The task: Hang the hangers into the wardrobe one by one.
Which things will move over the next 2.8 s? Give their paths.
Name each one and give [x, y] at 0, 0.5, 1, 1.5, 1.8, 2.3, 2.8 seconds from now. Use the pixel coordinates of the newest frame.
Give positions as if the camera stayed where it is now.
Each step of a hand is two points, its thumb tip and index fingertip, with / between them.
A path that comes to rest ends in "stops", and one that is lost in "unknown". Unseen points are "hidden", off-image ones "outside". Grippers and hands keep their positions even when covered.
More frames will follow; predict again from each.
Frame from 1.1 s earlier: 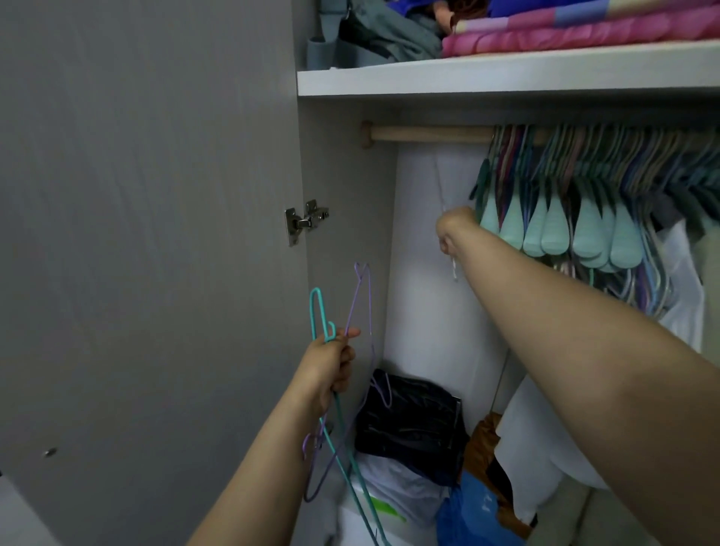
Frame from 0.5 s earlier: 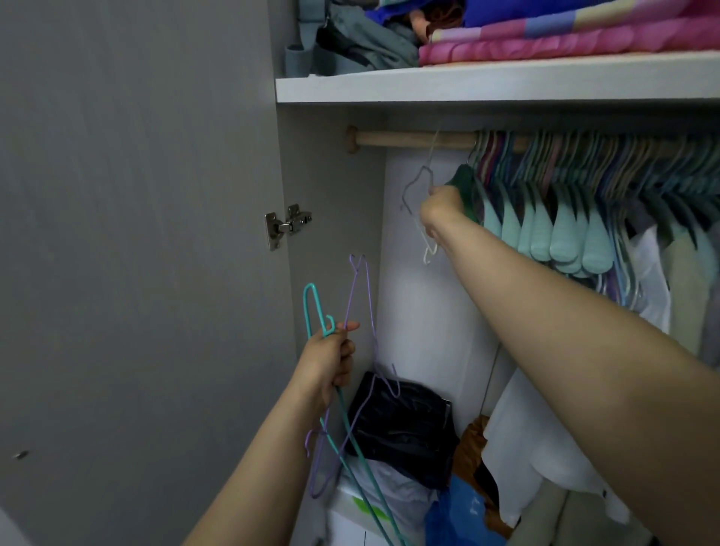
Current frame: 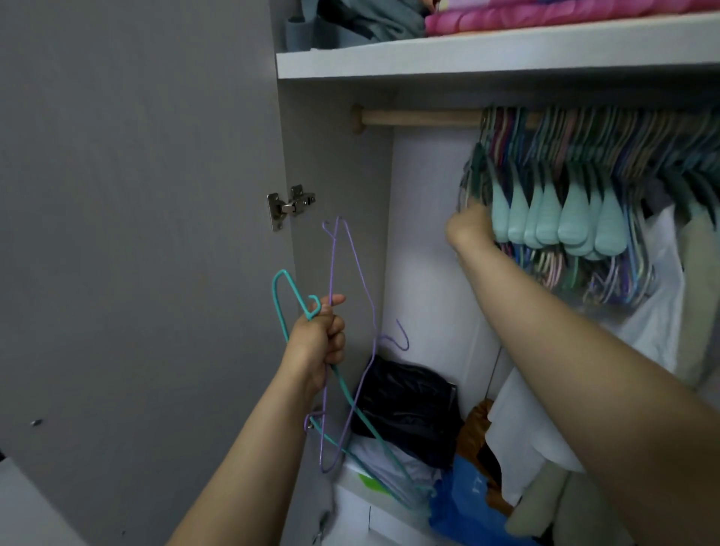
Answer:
white wire hanger: [465, 194] [456, 215] [456, 215] hidden hidden hidden hidden
purple wire hanger: [351, 338] [365, 319] [402, 260] [416, 224] [434, 183] [457, 192] [447, 184]
teal plastic hanger: [342, 405] [351, 403] [340, 470] [343, 437] [364, 365] [354, 264] [414, 167]
left hand: [327, 304]/[342, 299] [325, 319]/[336, 311] [346, 347]/[361, 369] [365, 414]/[371, 442] [334, 347]/[329, 391] [309, 295]/[326, 333] [395, 189]/[417, 222]
right hand: [457, 218]/[468, 205] [388, 387]/[381, 389] [460, 286]/[445, 275] [452, 225]/[447, 207] [437, 189]/[438, 166] [447, 219]/[468, 202] [447, 242]/[443, 218]

